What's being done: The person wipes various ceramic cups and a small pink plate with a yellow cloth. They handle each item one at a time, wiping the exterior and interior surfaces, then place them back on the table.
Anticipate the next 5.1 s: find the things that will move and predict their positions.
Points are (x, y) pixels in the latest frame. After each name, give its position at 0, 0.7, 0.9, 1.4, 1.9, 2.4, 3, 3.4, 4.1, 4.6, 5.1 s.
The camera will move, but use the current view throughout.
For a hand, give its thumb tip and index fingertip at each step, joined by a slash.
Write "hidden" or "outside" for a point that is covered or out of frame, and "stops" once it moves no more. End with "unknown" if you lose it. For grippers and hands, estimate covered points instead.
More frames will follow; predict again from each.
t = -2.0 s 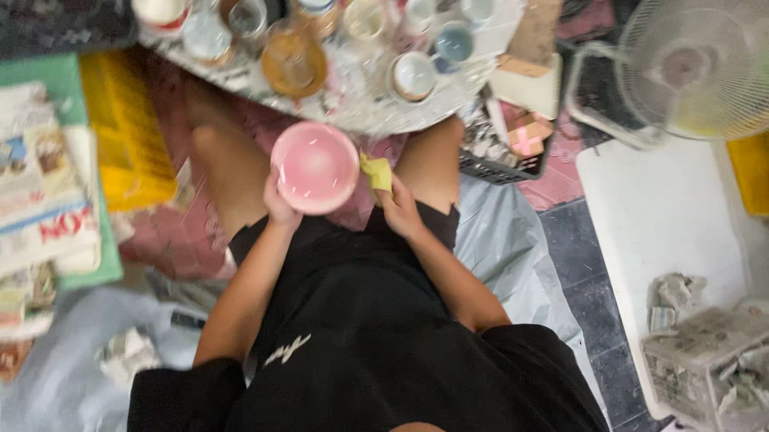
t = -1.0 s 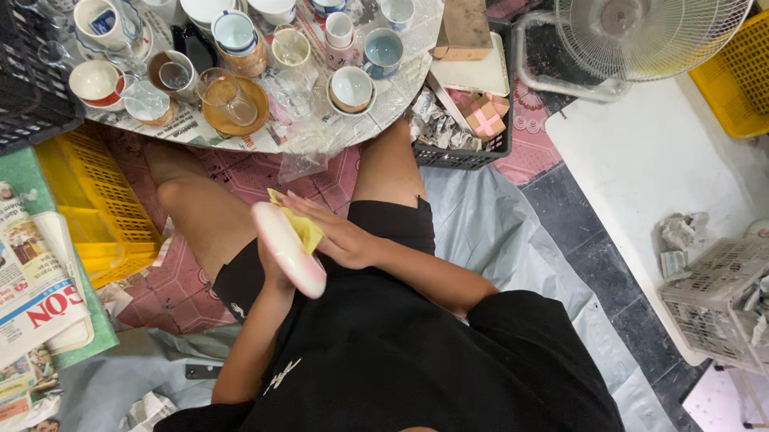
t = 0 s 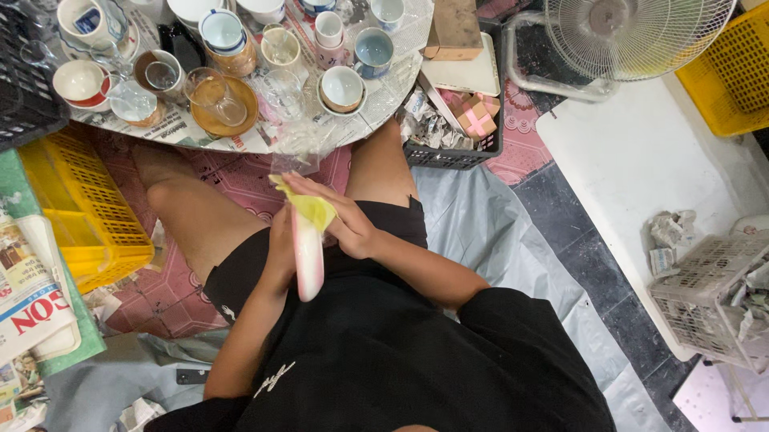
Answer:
small pink ceramic plate: (308, 250) (227, 242) (238, 252) (280, 234) (293, 235) (278, 265) (206, 245) (283, 223) (215, 254) (265, 247) (261, 220)
yellow cloth: (310, 208) (288, 283) (297, 272) (277, 270) (283, 278) (290, 238) (266, 279) (287, 257) (257, 289) (297, 262) (298, 243)
left hand: (306, 207)/(315, 200) (254, 214)/(248, 185) (268, 219)/(265, 195) (292, 225)/(316, 207) (311, 230)/(322, 210) (295, 241)/(300, 219) (234, 189)/(237, 163) (253, 182)/(257, 156) (238, 202)/(237, 177) (303, 218)/(309, 202) (286, 208)/(289, 195)
right hand: (324, 217)/(291, 183) (299, 277)/(271, 278) (313, 257)/(280, 254) (294, 272)/(266, 248) (303, 272)/(266, 257) (304, 252)/(284, 204) (297, 303)/(270, 242) (314, 301)/(288, 237) (292, 276)/(266, 282) (325, 281)/(297, 213) (299, 279)/(297, 219)

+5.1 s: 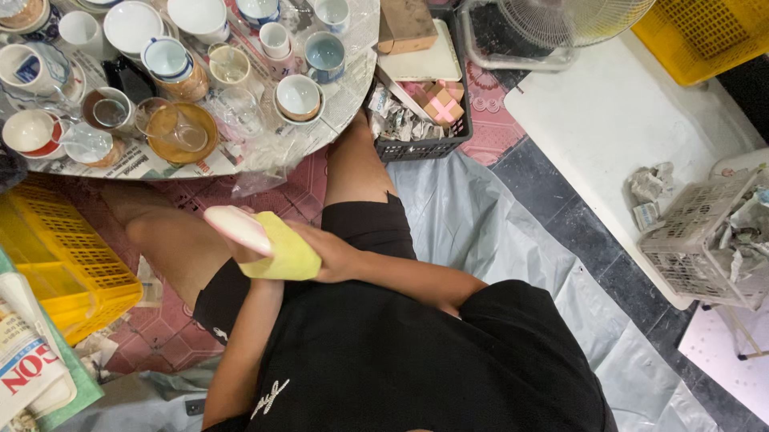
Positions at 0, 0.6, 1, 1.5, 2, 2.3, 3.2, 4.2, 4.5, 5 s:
small pink ceramic plate: (244, 235) (280, 222) (279, 234) (290, 239) (278, 251) (269, 233) (292, 206) (270, 248) (298, 208) (382, 112)
yellow cloth: (284, 252) (327, 237) (304, 253) (310, 221) (290, 235) (300, 229) (333, 218) (309, 237) (336, 228) (422, 132)
left hand: (268, 219)/(269, 206) (247, 232)/(254, 210) (262, 218)/(276, 207) (265, 229)/(260, 219) (272, 244)/(261, 226) (239, 251)/(227, 228) (251, 233)/(247, 209) (248, 248)/(244, 238) (268, 222)/(270, 210) (352, 213)/(353, 183)
right hand: (291, 287)/(278, 228) (314, 245)/(316, 209) (329, 279)/(297, 213) (316, 238)/(321, 212) (300, 238)/(285, 213) (319, 230)/(311, 203) (324, 229)/(314, 220) (318, 242)/(304, 230) (320, 235)/(312, 230) (413, 148)/(408, 148)

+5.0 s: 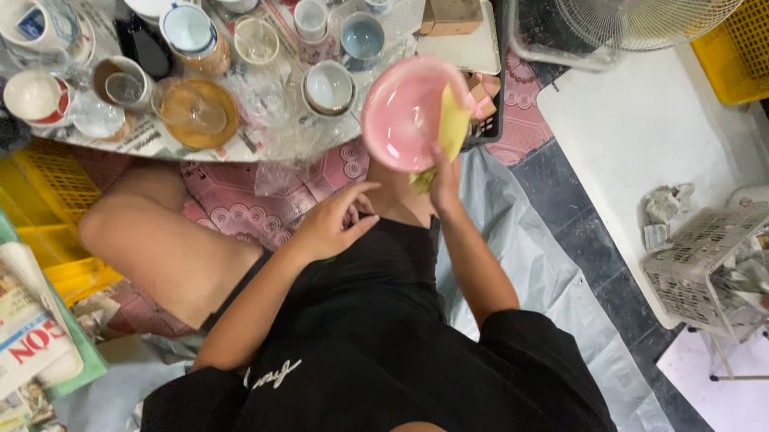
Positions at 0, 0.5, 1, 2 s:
small pink ceramic plate: (416, 114) outside outside outside
yellow cloth: (449, 130) outside outside (346, 175)
left hand: (372, 224)/(375, 190) (378, 203)/(385, 187) (375, 196)/(381, 180) (319, 194)/(307, 168)
right hand: (438, 147)/(431, 143) outside outside (356, 162)/(341, 155)

